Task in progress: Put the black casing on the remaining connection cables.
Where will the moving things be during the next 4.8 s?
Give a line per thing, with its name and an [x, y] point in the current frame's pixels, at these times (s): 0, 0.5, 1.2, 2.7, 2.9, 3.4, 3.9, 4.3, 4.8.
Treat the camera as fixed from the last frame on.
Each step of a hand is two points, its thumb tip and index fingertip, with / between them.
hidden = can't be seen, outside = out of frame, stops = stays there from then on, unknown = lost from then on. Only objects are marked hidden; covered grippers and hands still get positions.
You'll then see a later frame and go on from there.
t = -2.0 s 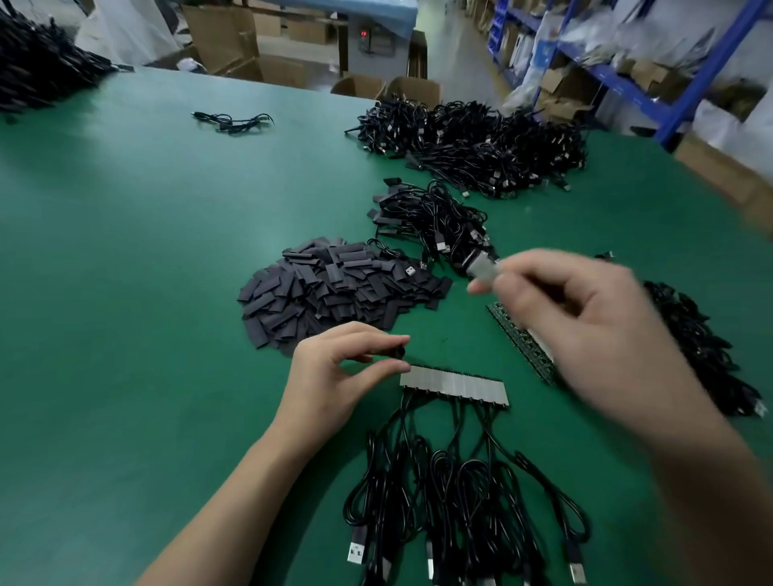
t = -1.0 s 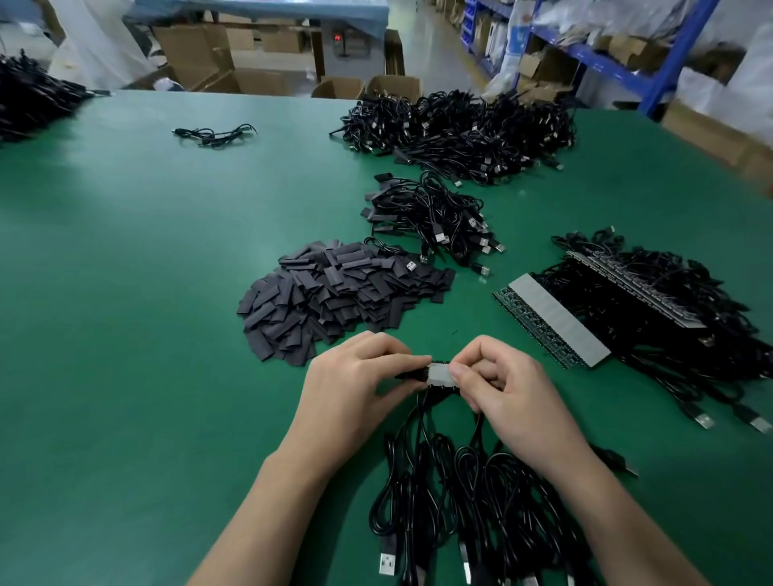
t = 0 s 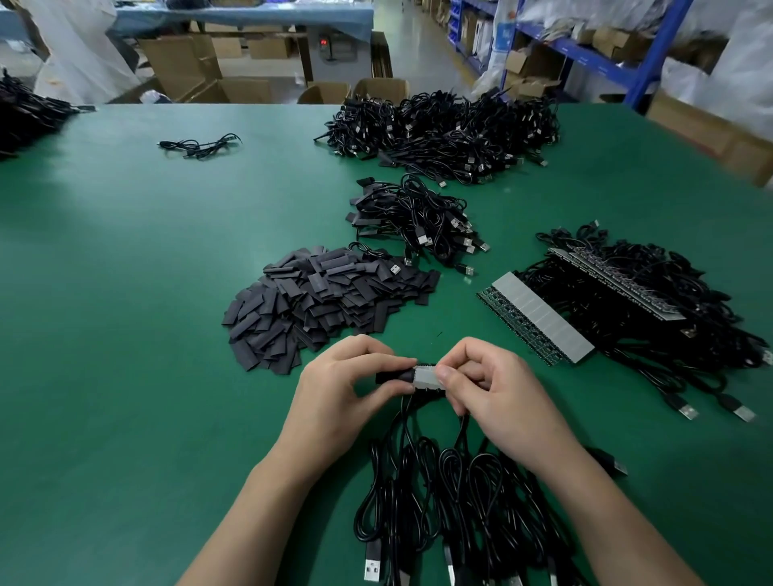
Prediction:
black USB cable with grey board end: [426, 377] [422, 376] [423, 385] [428, 378] [427, 378] [427, 379] [430, 364] [431, 361] [443, 353]
black casing sleeve: [396, 376] [393, 375] [405, 385] [406, 382] [405, 383] [405, 378] [413, 360] [417, 352] [428, 347]
left hand: [412, 385]/[412, 360] [414, 382]/[412, 359] [425, 395]/[428, 367] [415, 387]/[415, 368] [413, 388]/[412, 368] [416, 382]/[417, 364] [391, 359]/[393, 347] [399, 357]/[403, 334] [406, 361]/[410, 331]
right hand: [437, 367]/[443, 384] [432, 372]/[440, 389] [425, 377]/[433, 383] [430, 377]/[432, 383] [428, 379]/[432, 384] [430, 376]/[425, 370] [440, 367]/[438, 373] [440, 363]/[439, 373] [452, 352]/[448, 366]

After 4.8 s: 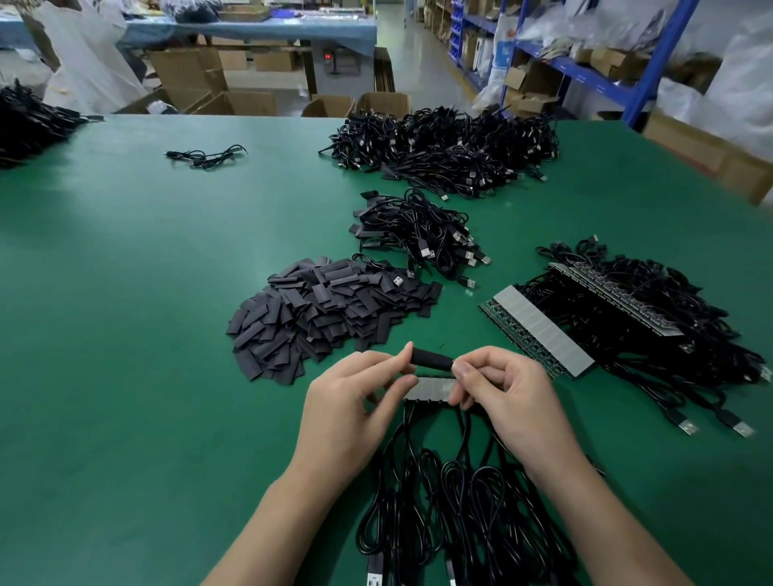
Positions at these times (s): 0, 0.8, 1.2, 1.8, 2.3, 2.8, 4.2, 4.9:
black USB cable with grey board end: [446, 365] [450, 312] [401, 184] hidden hidden hidden hidden hidden
black casing sleeve: [431, 359] [421, 297] [363, 194] hidden hidden hidden hidden hidden
black USB cable with grey board end: hidden hidden hidden hidden hidden [396, 382] [438, 351] [437, 361]
black casing sleeve: hidden hidden hidden hidden hidden hidden [364, 325] [422, 389]
left hand: [409, 373]/[413, 343] [375, 347]/[367, 321] [422, 398]/[405, 367] [413, 371]/[409, 381] [412, 368]/[400, 400] [398, 353]/[408, 378] [374, 313]/[374, 313] [416, 386]/[425, 381]
right hand: [454, 364]/[450, 379] [467, 330]/[467, 346] [402, 157]/[419, 153] [420, 373]/[419, 369] [418, 383]/[415, 377] [418, 383]/[415, 367] [442, 362]/[448, 379] [433, 373]/[432, 384]

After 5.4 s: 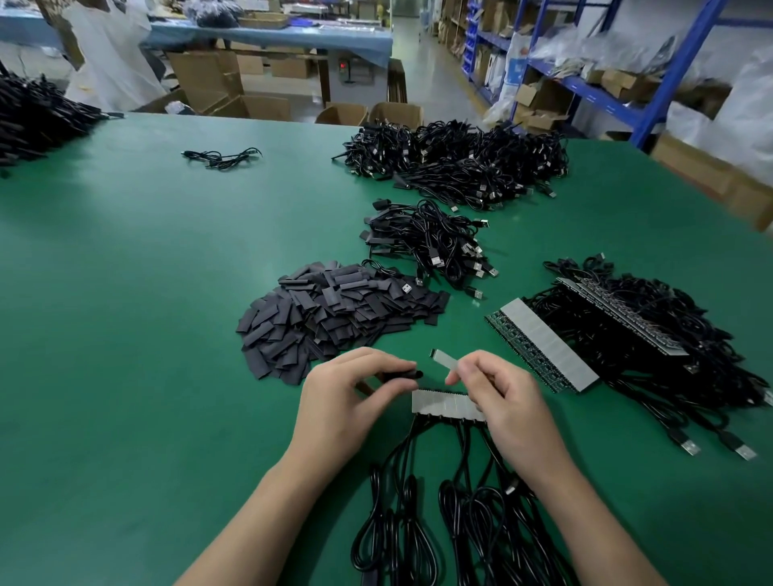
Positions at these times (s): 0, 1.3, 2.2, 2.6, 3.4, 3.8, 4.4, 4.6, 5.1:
black USB cable with grey board end: [446, 360] [433, 389] [434, 394] [438, 383] [448, 379] [442, 388] [453, 334] [481, 282] hidden
black casing sleeve: [401, 376] [413, 387] [415, 392] [422, 373] [434, 366] [429, 377] [439, 315] [462, 263] hidden
left hand: [413, 382]/[412, 368] [421, 393]/[423, 372] [423, 396]/[428, 376] [412, 378]/[405, 353] [419, 377]/[419, 347] [410, 369]/[413, 368] [392, 351]/[394, 344] [422, 402]/[404, 370] [410, 423]/[401, 384]
right hand: [464, 362]/[451, 387] [434, 383]/[433, 407] [438, 396]/[436, 404] [441, 389]/[440, 391] [448, 381]/[448, 373] [438, 391]/[448, 382] [467, 374]/[467, 386] [480, 300]/[472, 311] [406, 288]/[401, 288]

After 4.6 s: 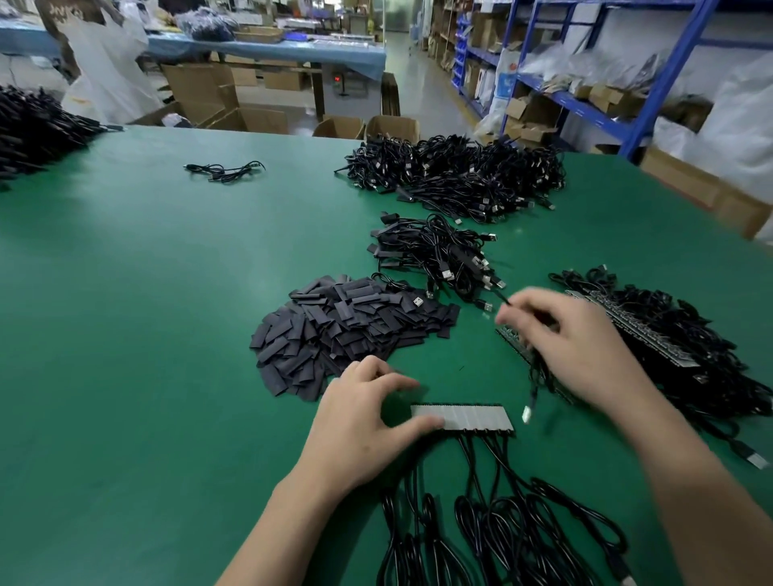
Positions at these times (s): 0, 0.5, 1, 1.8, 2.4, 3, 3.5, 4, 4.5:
grey circuit board strip with black cables: [463, 418] [459, 415] [467, 413] [471, 419] [468, 430] [471, 452] [462, 440] [462, 441] [468, 445]
left hand: [445, 418]/[422, 385] [432, 439]/[422, 399] [442, 392]/[428, 420] [441, 392]/[414, 424] [448, 397]/[420, 429] [451, 384]/[427, 432] [442, 381]/[418, 423] [437, 373]/[430, 425] [438, 374]/[429, 428]
right hand: [500, 315]/[492, 327] [425, 304]/[418, 303] [440, 401]/[441, 388] [440, 409]/[442, 400] [447, 416]/[451, 424] [440, 416]/[442, 431] [439, 402]/[441, 421] stops

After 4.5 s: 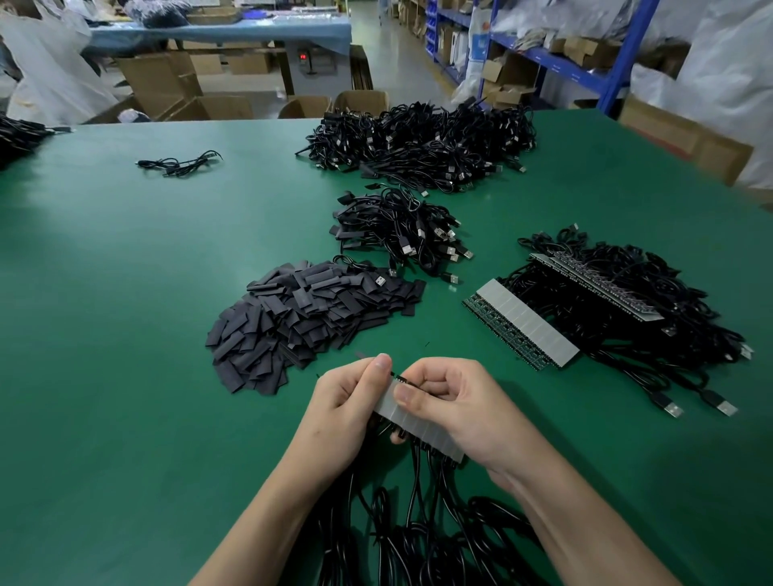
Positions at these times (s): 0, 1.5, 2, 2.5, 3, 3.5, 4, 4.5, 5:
grey circuit board strip with black cables: [419, 424] [425, 422] [422, 405] [439, 424] stops
black USB cable with grey board end: hidden [373, 380] [217, 325] [451, 342] [595, 219] [424, 351] [432, 321] [440, 352] [407, 372]
black casing sleeve: hidden hidden hidden hidden hidden [335, 318] [388, 345] [408, 394] [380, 373]
left hand: [387, 354]/[385, 410] [373, 344]/[360, 403] [188, 286]/[237, 339] [470, 272]/[440, 331] [353, 311]/[355, 289] [340, 313]/[340, 312] [379, 321]/[386, 322] [405, 393]/[415, 379] [395, 381]/[384, 365]
right hand: [389, 384]/[388, 400] [394, 387]/[398, 406] [400, 388]/[409, 399] [445, 330]/[399, 318] [590, 256]/[542, 262] [434, 362]/[446, 378] [409, 347]/[417, 356] [410, 387]/[406, 385] [420, 374]/[428, 399]

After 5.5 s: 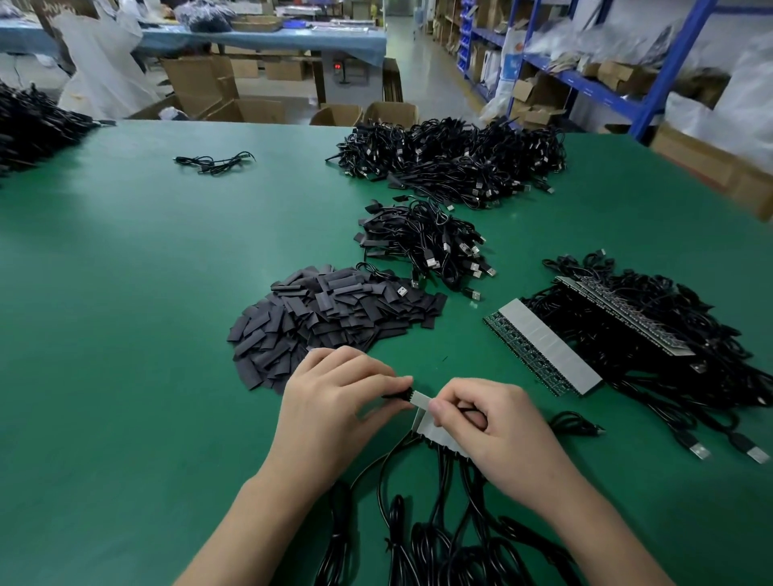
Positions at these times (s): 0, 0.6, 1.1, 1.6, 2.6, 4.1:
black USB cable with grey board end: [422, 400] [430, 419] [436, 411] [437, 415] [436, 399] [428, 386]
black casing sleeve: [400, 394] [409, 416] [409, 412] [411, 415] [410, 398] [411, 375]
left hand: [412, 397]/[404, 383] [425, 422]/[422, 407] [420, 418]/[427, 396] [425, 424]/[427, 408] [421, 408]/[420, 386] [409, 387]/[400, 351]
right hand: [431, 402]/[442, 425] [432, 413]/[440, 434] [439, 408]/[438, 414] [440, 410]/[438, 411] [441, 399]/[441, 409] [433, 400]/[431, 393]

